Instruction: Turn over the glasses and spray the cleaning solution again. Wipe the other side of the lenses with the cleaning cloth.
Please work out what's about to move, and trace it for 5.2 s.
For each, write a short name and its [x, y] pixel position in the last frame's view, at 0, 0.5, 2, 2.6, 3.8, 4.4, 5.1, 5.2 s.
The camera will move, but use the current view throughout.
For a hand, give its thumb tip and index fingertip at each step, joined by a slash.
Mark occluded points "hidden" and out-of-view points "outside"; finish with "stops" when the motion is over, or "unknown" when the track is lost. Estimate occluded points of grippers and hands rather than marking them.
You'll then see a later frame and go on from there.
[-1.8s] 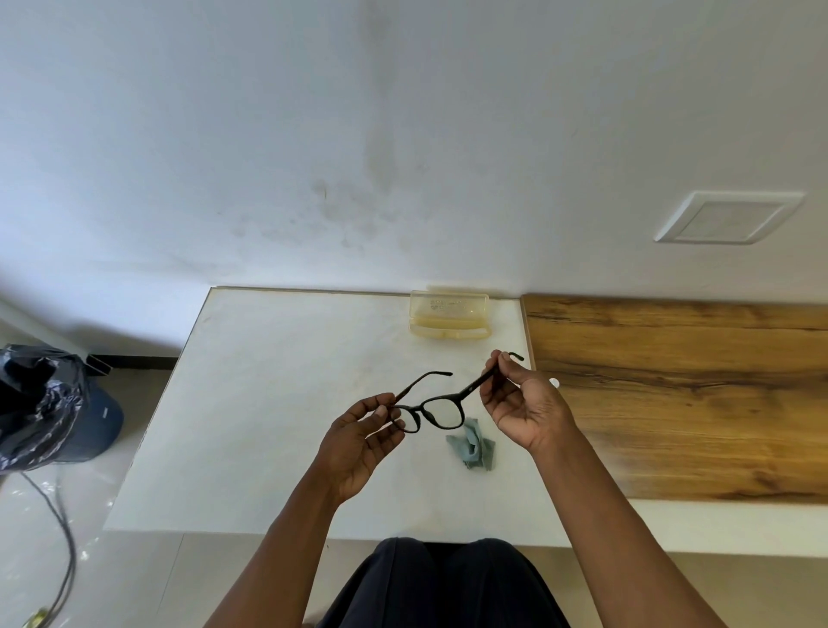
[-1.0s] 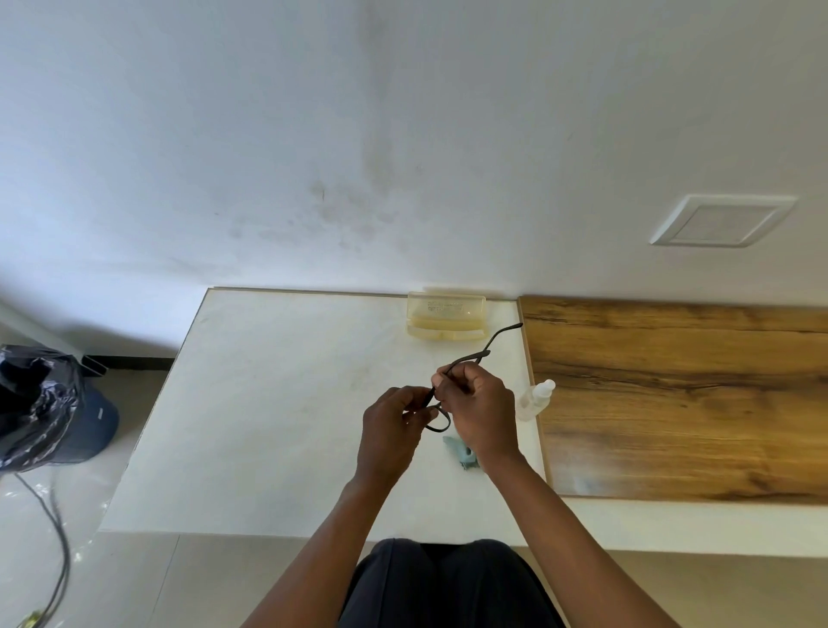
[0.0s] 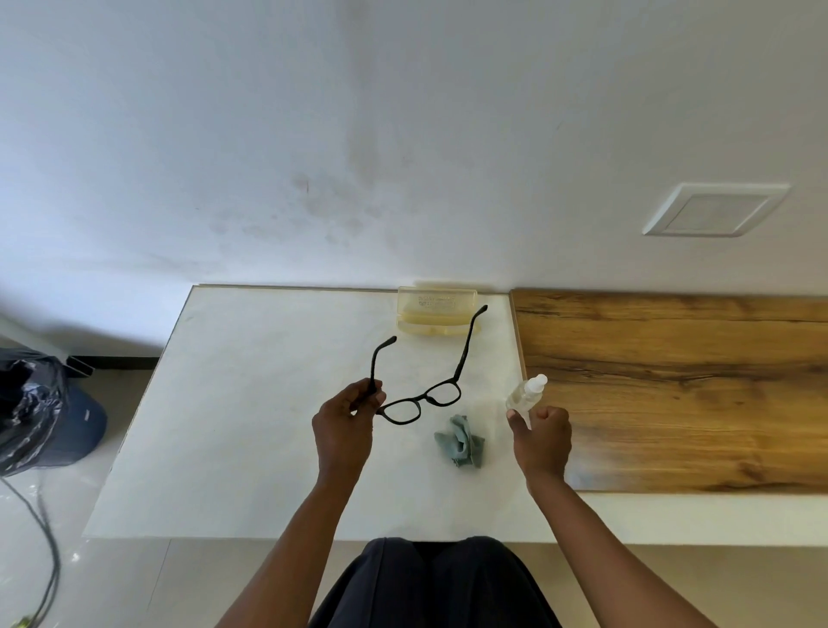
black-framed glasses: [422, 398] [424, 393] [442, 388] [440, 382] [425, 377] stops
small clear spray bottle: [525, 395] [522, 393] [425, 425] [440, 416] [524, 394] [526, 401] stops
left hand: [378, 394]/[380, 385] [379, 392]/[381, 383] [398, 396]/[400, 383] [398, 393]/[398, 383] [386, 390]/[386, 380] stops
right hand: [511, 412]/[536, 414] [505, 400]/[529, 391] [429, 435]/[429, 389] [437, 429]/[441, 382] [511, 412]/[533, 368] [514, 411]/[539, 381] [491, 399]/[500, 385] [474, 407]/[475, 401]

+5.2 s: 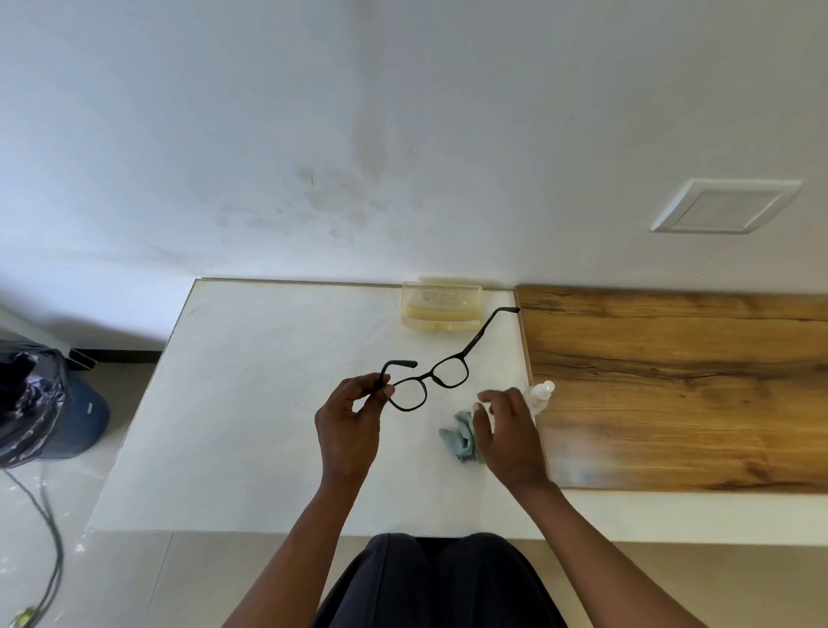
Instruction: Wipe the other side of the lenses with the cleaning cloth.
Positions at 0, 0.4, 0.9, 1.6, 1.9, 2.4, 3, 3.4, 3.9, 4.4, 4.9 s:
black-framed glasses: [427, 375] [424, 376] [426, 376] [439, 378] [444, 376] [449, 378] [453, 373] [451, 373] [460, 373] stops
green cleaning cloth: [461, 439] [458, 438] [458, 419] [431, 386] [425, 397] [441, 387] [435, 398] [448, 380] [441, 394] [434, 380] [441, 395]
left hand: [387, 387]/[387, 377] [386, 388]/[385, 379] [388, 388]/[387, 378] [392, 387]/[393, 377] [393, 386]/[397, 378] [399, 385]/[405, 379] [400, 380]/[407, 374] [402, 377]/[408, 371] stops
right hand: [480, 403]/[481, 398] [470, 423]/[467, 437] [474, 392]/[463, 388] [413, 426]/[425, 385] [417, 410]/[409, 389] [420, 406]/[438, 390] [421, 406]/[437, 402] [422, 397]/[442, 384] [423, 400]/[448, 398] [423, 397]/[432, 381] [421, 404]/[447, 399]

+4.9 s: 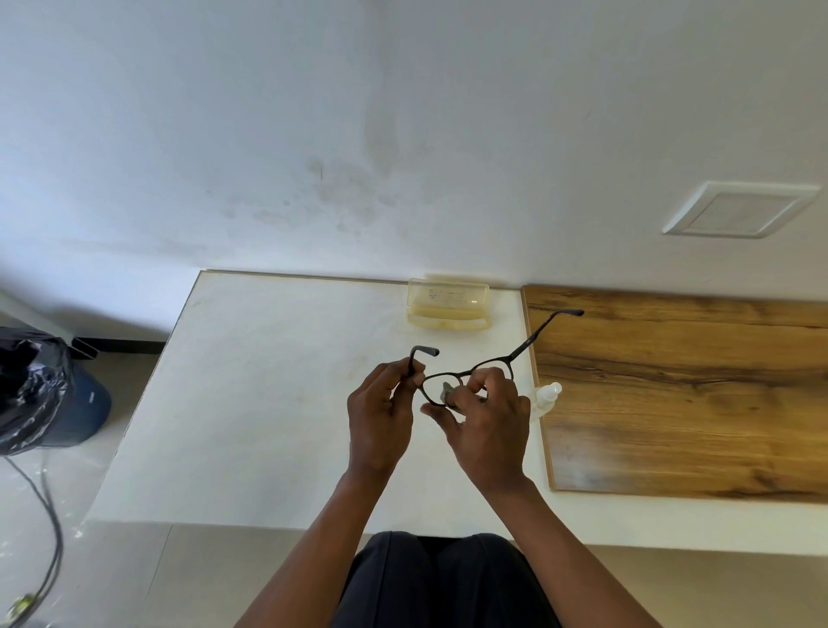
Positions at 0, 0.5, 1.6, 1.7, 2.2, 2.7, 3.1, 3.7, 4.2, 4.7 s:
black-framed glasses: [464, 374] [461, 376] [450, 377] stops
green cleaning cloth: [448, 394] [450, 385] [460, 376] [488, 375] [488, 370] [479, 374] [495, 376] [485, 378] [504, 373] [497, 379]
left hand: [411, 374]/[418, 366] [409, 374]/[417, 366] [398, 374]/[403, 364] [395, 373]/[399, 363] [394, 372]/[398, 364] [394, 373]/[403, 364] [398, 376]/[406, 367] [400, 374]/[408, 367] [401, 377]/[411, 371] [397, 378]/[405, 372]
right hand: [426, 403]/[453, 398] [426, 401]/[437, 382] [479, 396]/[462, 360] [494, 392]/[486, 356] [467, 407]/[481, 372] [470, 384]/[463, 369] [478, 388]/[496, 386] [473, 390]/[470, 376] [478, 391]/[493, 374] [472, 399]/[483, 383]

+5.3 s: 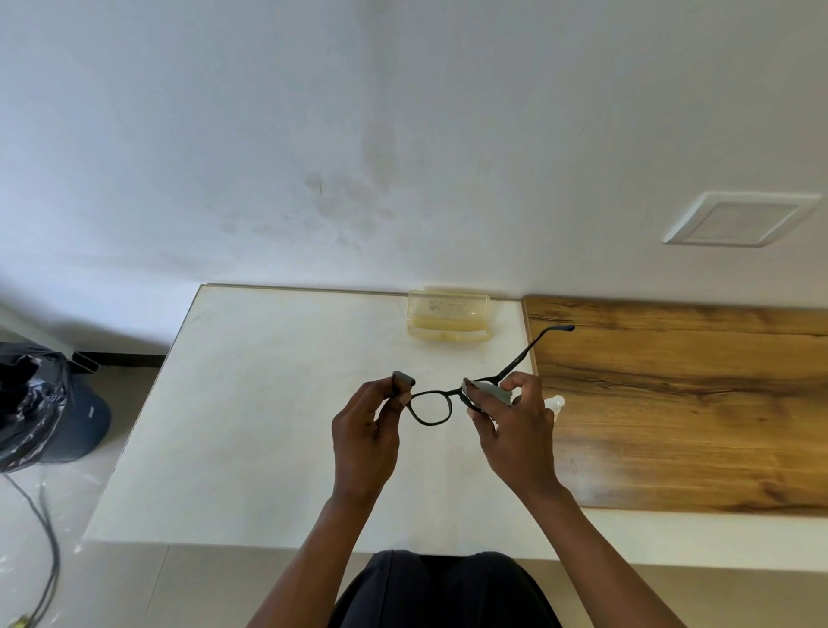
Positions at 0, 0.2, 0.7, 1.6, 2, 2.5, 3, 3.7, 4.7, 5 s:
black-framed glasses: [455, 392] [454, 394] [455, 394] [453, 398] [455, 394] [454, 398] [455, 397] [448, 403] [422, 396] [420, 398]
green cleaning cloth: [492, 392] [491, 398] [504, 397] [496, 405] [500, 393] [487, 395] [498, 394] [483, 408] [476, 438] [462, 462]
left hand: [398, 394]/[407, 386] [396, 397]/[403, 390] [401, 396]/[410, 390] [404, 398]/[413, 390] [406, 399]/[415, 390] [403, 400]/[413, 394] [406, 402]/[412, 396] [397, 401]/[403, 396] [369, 398]/[373, 387] [366, 396]/[370, 386]
right hand: [471, 412]/[469, 387] [472, 414]/[472, 394] [478, 406]/[497, 400] [473, 422]/[491, 413] [474, 416]/[490, 391] [472, 421]/[473, 404] [476, 420]/[493, 395] [470, 428]/[478, 420] [461, 446]/[462, 437] [469, 436]/[472, 442]

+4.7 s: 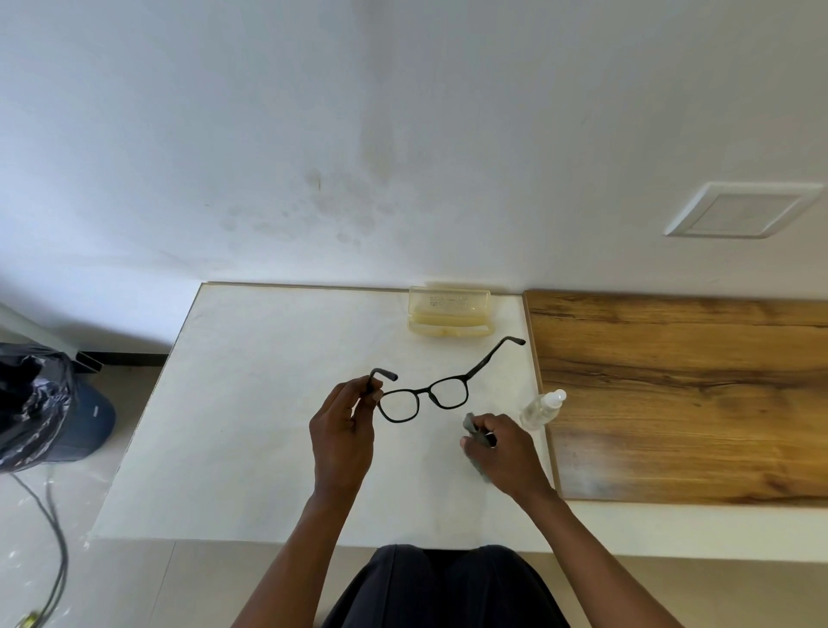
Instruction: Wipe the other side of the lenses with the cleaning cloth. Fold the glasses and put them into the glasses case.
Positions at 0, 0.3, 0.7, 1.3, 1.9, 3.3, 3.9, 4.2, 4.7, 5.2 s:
black-framed glasses: [423, 391] [421, 393] [434, 397] [437, 392] [434, 394] [444, 405] [449, 406] [448, 400] [436, 409] [454, 397]
green cleaning cloth: [477, 433] [463, 457] stops
left hand: [370, 393]/[374, 383] [368, 392]/[372, 381] [380, 393]/[387, 380] [384, 391]/[388, 358] [382, 414]/[408, 376] [396, 402]/[400, 393] [403, 404]/[407, 397] [405, 400]/[410, 396] [421, 398]/[423, 398] [402, 396]/[410, 401]
right hand: [463, 440]/[464, 431] [471, 430]/[474, 436] [485, 373]/[486, 354] [495, 375]/[491, 363] [488, 382]/[485, 371] [478, 403]/[469, 386] [479, 409]/[468, 392] [444, 409]/[454, 383] [420, 434]/[429, 388] [443, 395]/[450, 370]

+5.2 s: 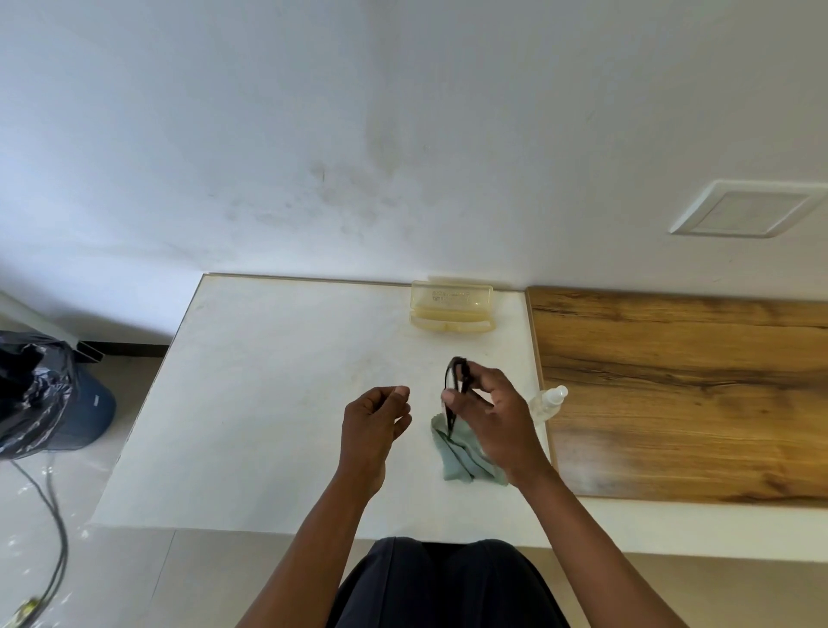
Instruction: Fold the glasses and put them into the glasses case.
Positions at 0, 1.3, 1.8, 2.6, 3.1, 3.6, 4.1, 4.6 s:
black-framed glasses: [455, 391] [433, 400] [438, 384] [453, 310] [455, 306] [452, 315] [454, 322] [452, 323]
left hand: [404, 390]/[411, 395] [388, 412]/[393, 403] [397, 388]/[397, 380] [415, 313]/[411, 303] [418, 310]/[416, 295] [409, 320]/[411, 308] [418, 319]/[420, 320] [418, 322]/[415, 316]
right hand: [445, 389]/[452, 364] [471, 392]/[472, 388] [474, 376]/[475, 377] [490, 308]/[490, 310] [490, 304]/[490, 304] [487, 319]/[488, 316] [484, 316]/[490, 338] [484, 323]/[490, 315]

